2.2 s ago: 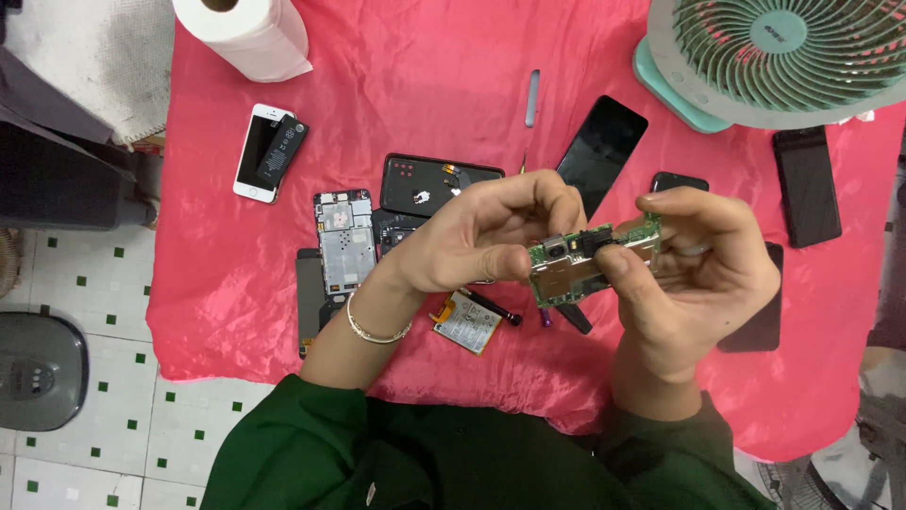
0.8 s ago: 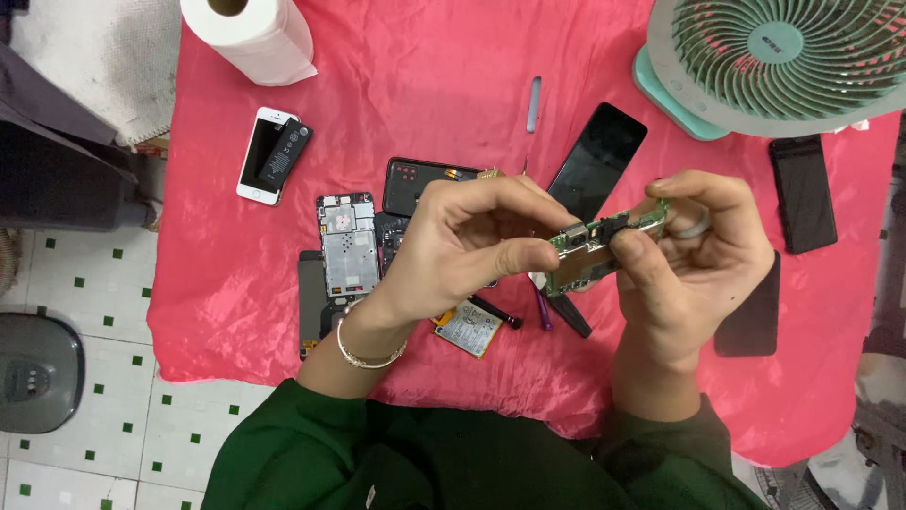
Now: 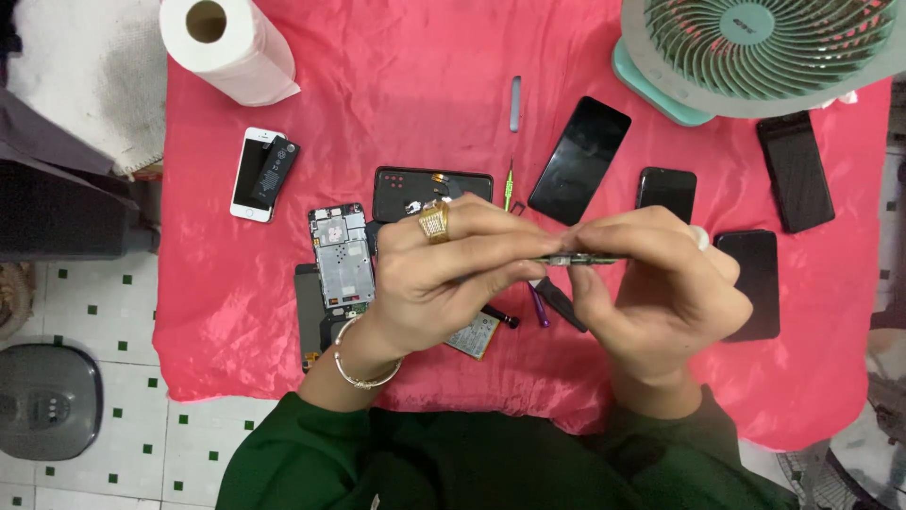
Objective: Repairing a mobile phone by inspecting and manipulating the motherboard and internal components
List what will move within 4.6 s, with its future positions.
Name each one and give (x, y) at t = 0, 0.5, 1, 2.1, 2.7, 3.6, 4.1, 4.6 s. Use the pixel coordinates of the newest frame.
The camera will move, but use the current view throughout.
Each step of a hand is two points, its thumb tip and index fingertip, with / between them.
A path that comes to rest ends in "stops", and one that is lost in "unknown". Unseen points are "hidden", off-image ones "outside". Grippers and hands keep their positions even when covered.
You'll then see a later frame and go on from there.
green phone motherboard with copper shields: (580, 259) (567, 270) (564, 268) (563, 250) (569, 247) (572, 244) (577, 242) (562, 271)
left hand: (541, 267)/(549, 242) (535, 277)/(550, 252) (538, 274)/(547, 250) (516, 257)/(536, 233) (532, 227)/(561, 220) (544, 242)/(557, 221) (546, 245)/(559, 223) (529, 288)/(548, 263)
right hand: (571, 248)/(590, 235) (566, 259)/(581, 255) (557, 255)/(571, 250) (549, 245)/(570, 229) (580, 225)/(594, 227) (571, 231)/(583, 237) (570, 227)/(584, 235) (557, 268)/(572, 245)

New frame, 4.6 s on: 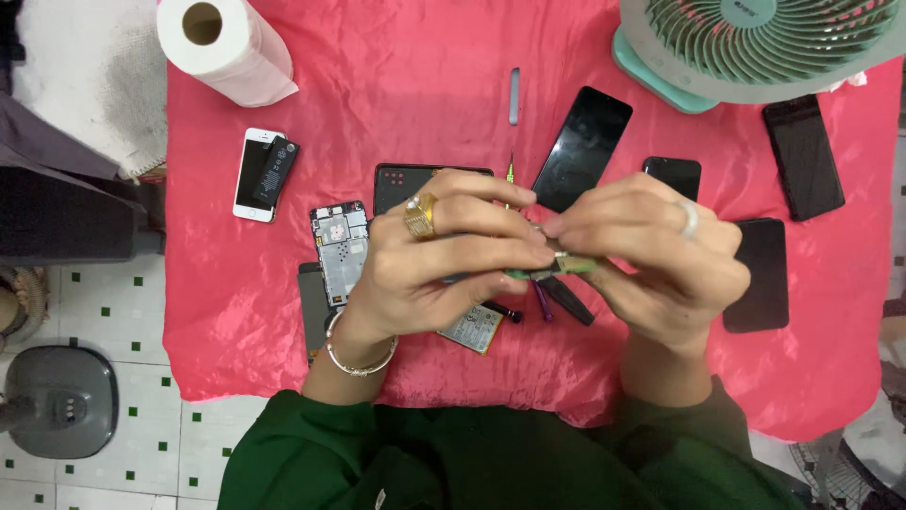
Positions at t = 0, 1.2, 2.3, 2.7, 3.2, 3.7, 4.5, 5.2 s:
green phone motherboard with copper shields: (556, 264) (543, 227) (556, 268) (552, 265) (553, 282) (542, 274) (526, 209) (534, 215)
left hand: (523, 281)/(542, 255) (486, 228)/(491, 205) (507, 263)/(514, 252) (495, 260)/(511, 249) (502, 297)/(507, 280) (492, 273)/(492, 273) (472, 200)/(467, 204) (483, 219)/(479, 217)
right hand: (552, 260)/(567, 237) (547, 224)/(546, 249) (592, 282)/(535, 230) (590, 281)/(529, 232) (605, 297)/(527, 246) (589, 292)/(520, 239) (573, 202)/(517, 216) (573, 194)/(505, 206)

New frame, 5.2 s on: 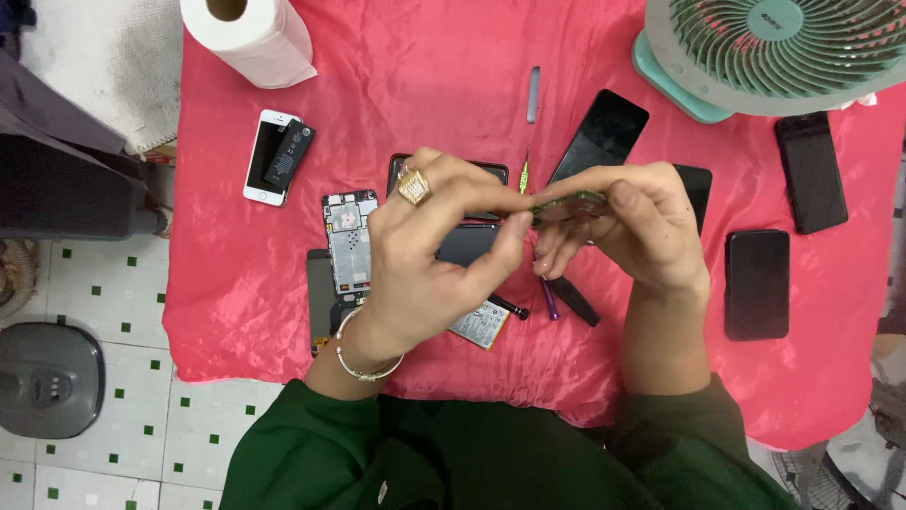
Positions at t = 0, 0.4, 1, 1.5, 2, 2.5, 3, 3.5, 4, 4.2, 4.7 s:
green phone motherboard with copper shields: (571, 207) (583, 251) (583, 281) (584, 288) (578, 229) (563, 237) (573, 218) (555, 197) (539, 180) (515, 158) (407, 120)
left hand: (523, 207)/(521, 204) (547, 250)/(546, 245) (535, 273)/(569, 270) (539, 292)/(554, 271) (529, 199)/(525, 198) (523, 212)/(517, 225) (518, 194)/(509, 211) (500, 172)/(499, 175) (482, 158)/(497, 164) (480, 167)/(499, 137) (367, 112)/(346, 141)
right hand: (612, 187)/(534, 198) (625, 251)/(540, 210) (608, 337)/(570, 222) (565, 340)/(598, 229) (543, 260)/(613, 192) (537, 262)/(601, 206) (537, 250)/(632, 167) (549, 235)/(620, 166) (531, 219)/(612, 145) (513, 210)/(587, 134) (455, 186)/(454, 168)

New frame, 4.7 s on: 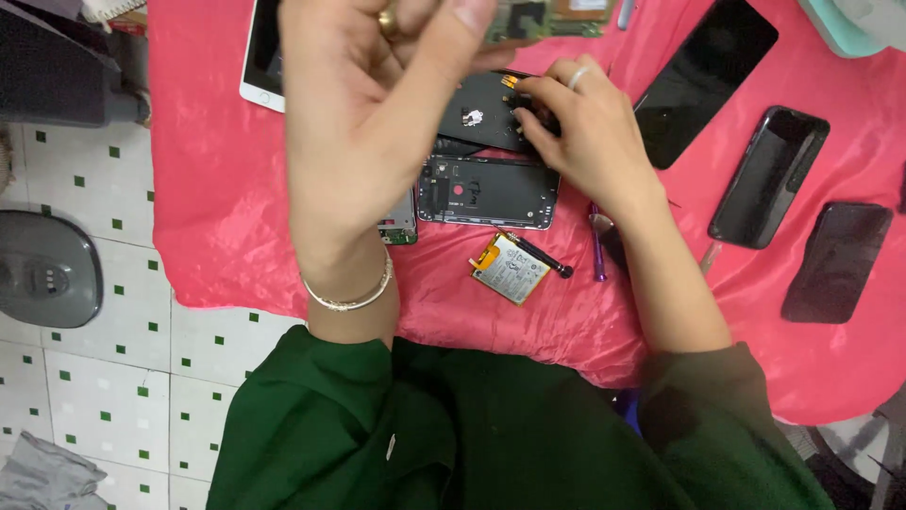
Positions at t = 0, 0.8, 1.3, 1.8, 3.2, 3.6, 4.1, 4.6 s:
green phone motherboard with copper shields: (549, 17) (550, 22) (658, 85) (684, 106) (685, 120) (694, 121) (684, 129) (682, 131)
tiny black camera module: (518, 102) (735, 57) (833, 79) (797, 104) (728, 143) (727, 145) (725, 147) (719, 154)
left hand: outside/(434, 45) outside (665, 77)/(674, 17) (694, 98)/(708, 40) (707, 167)/(749, 66) (718, 161)/(773, 59) (695, 178)/(764, 56) (698, 181)/(759, 59)
right hand: (520, 111)/(522, 87) (741, 68)/(724, 62) (850, 81)/(820, 72) (800, 97)/(828, 83) (733, 159)/(742, 159) (704, 148)/(735, 134) (705, 150)/(726, 147) (694, 154)/(724, 152)

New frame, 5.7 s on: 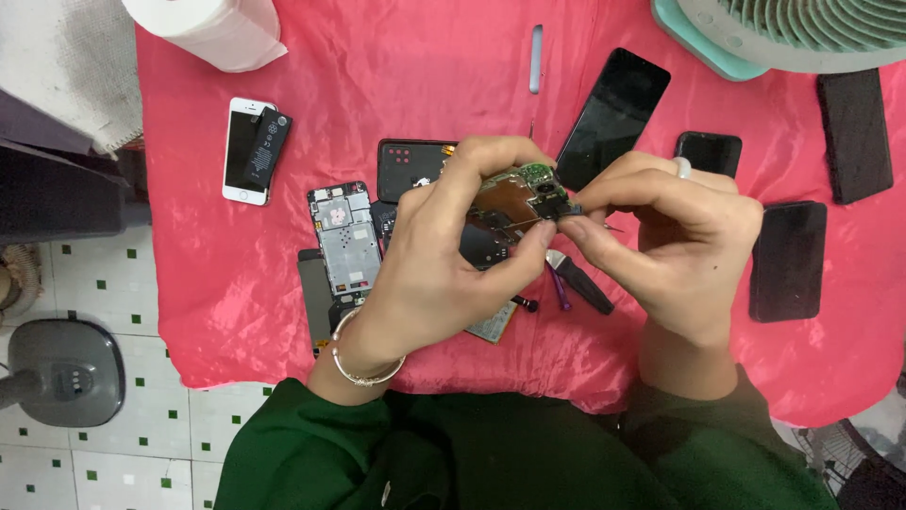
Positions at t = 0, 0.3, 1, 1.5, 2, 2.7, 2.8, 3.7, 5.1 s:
green phone motherboard with copper shields: (520, 201) (520, 207) (519, 198) (342, 113) (341, 117) (341, 121) (348, 118) (489, 149) (533, 148)
tiny black camera module: (573, 210) (574, 217) (576, 212) (386, 83) (385, 85) (389, 96) (395, 94) (543, 147) (589, 118)
small round black part with orange flex connector: hidden hidden hidden hidden (473, 199) (474, 198) (472, 195) (581, 175) (582, 200)
left hand: (545, 226)/(544, 167) (546, 228)/(544, 181) (560, 224)/(545, 164) (399, 130)/(313, 65) (389, 140)/(308, 73) (396, 142)/(315, 83) (399, 141)/(319, 70) (536, 190)/(498, 95) (507, 215)/(513, 45)
right hand: (552, 208)/(576, 206) (556, 218)/(576, 205) (572, 211)/(578, 198) (484, 158)/(484, 153) (481, 204)/(464, 173) (476, 201)/(454, 184) (471, 186)/(482, 188) (595, 152)/(600, 162) (590, 185)/(607, 193)

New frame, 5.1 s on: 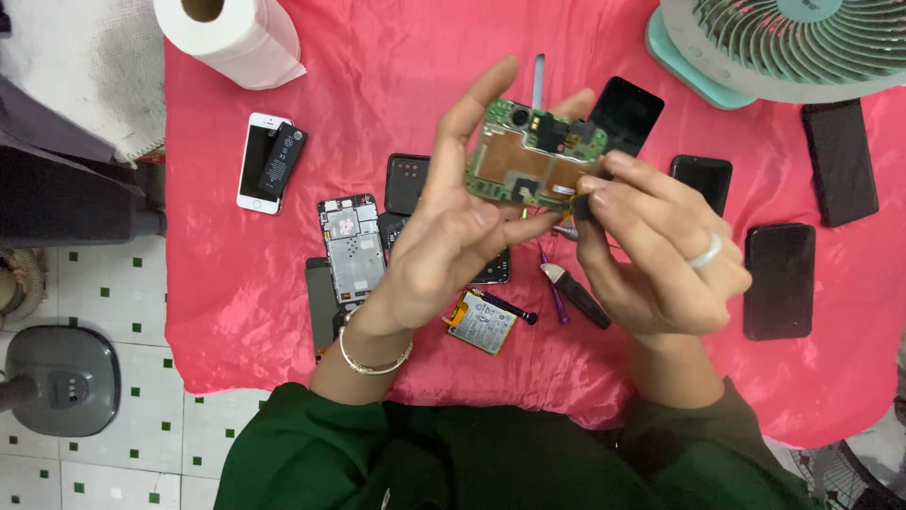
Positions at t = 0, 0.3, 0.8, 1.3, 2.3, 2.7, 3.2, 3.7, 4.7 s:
green phone motherboard with copper shields: (535, 156) (556, 174) (562, 177) (562, 171) (585, 194) (585, 196) (582, 196) (595, 184) (576, 162)
tiny black camera module: (585, 130) (607, 143) (611, 142) (609, 141) (638, 173) (637, 176) (634, 187) (627, 172) (616, 147)
small round black part with orange flex connector: (579, 207) (564, 218) (555, 217) (546, 205) (563, 226) (564, 229) (556, 227) (556, 214) (557, 191)
left hand: (511, 213)/(518, 67) (551, 229)/(534, 88) (551, 230)/(538, 93) (545, 208)/(534, 86) (569, 236)/(566, 100) (563, 233)/(563, 103) (553, 227)/(554, 103) (538, 225)/(567, 127) (542, 205)/(551, 161)
right hand: (586, 194)/(601, 199) (587, 224)/(581, 214) (581, 232)/(571, 218) (573, 203)/(560, 200) (578, 231)/(621, 140) (576, 231)/(619, 140) (564, 230)/(602, 166) (570, 190)/(603, 168) (561, 192)/(590, 169)

